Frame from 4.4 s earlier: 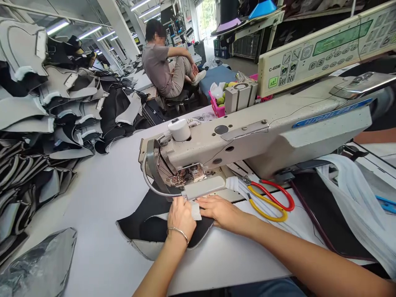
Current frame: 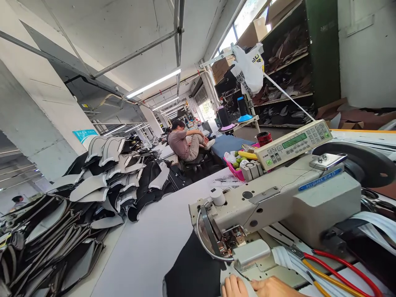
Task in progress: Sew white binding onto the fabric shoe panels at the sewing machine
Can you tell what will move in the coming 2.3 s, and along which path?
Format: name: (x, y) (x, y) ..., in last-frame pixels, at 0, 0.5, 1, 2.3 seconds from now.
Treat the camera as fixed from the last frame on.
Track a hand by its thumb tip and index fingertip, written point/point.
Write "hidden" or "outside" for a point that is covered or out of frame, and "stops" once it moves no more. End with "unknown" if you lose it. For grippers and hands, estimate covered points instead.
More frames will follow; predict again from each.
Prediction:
black and grey fabric shoe panel: hidden hidden (205, 281) (206, 262)

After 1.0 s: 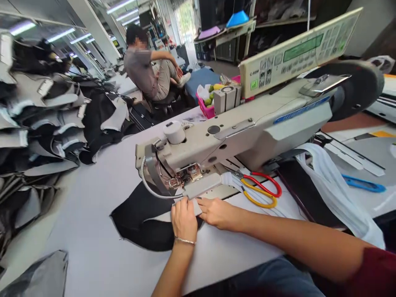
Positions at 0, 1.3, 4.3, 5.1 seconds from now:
black and grey fabric shoe panel: (148, 219) (155, 199) (107, 255) (107, 255)
white binding strip: (272, 208) (272, 208) hidden (199, 274)

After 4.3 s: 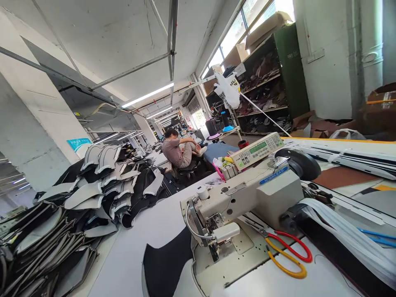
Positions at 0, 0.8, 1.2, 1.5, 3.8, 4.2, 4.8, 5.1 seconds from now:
black and grey fabric shoe panel: (172, 268) (172, 268) (174, 275) (171, 267) (183, 256) (183, 256) (188, 258) (192, 258)
white binding strip: hidden outside outside outside (222, 285) (222, 292) outside outside

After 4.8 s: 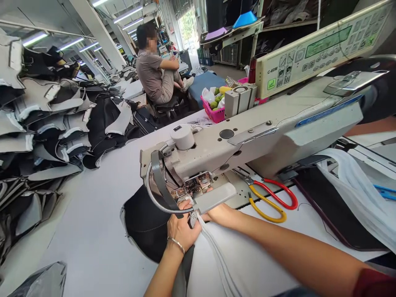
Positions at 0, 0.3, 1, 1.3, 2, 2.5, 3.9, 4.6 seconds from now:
black and grey fabric shoe panel: (152, 227) (157, 224) (157, 225) (156, 221) (158, 232) (160, 224) (155, 220) (163, 226)
white binding strip: (213, 252) (216, 252) (217, 251) (214, 252) (199, 237) (203, 263) (199, 273) (247, 194)
red and yellow scissors: (267, 196) (267, 196) (267, 196) (267, 196) (267, 196) (267, 198) (216, 214) (254, 214)
left hand: (194, 218)/(194, 213) (195, 217)/(193, 214) (195, 218)/(196, 215) (192, 215)/(194, 210) (202, 221)/(202, 226) (198, 224)/(200, 227) (182, 219)/(186, 223) (236, 198)/(234, 196)
right hand: (198, 216)/(196, 212) (199, 213)/(198, 211) (201, 214)/(198, 213) (199, 208)/(196, 206) (226, 268)/(212, 266) (284, 204)/(263, 188) (210, 227)/(211, 231) (261, 221)/(249, 204)

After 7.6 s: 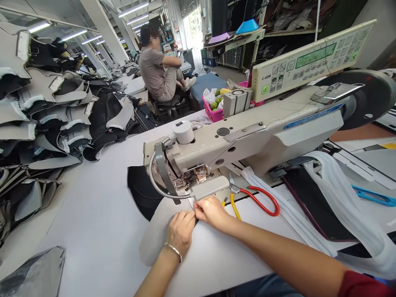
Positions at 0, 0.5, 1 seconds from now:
black and grey fabric shoe panel: (158, 210) (155, 207) (151, 193)
left hand: (191, 220)/(198, 218) (189, 215)/(194, 215) (178, 196)/(184, 198)
right hand: (200, 209)/(200, 213) (202, 210)/(196, 213) (198, 205)/(195, 204)

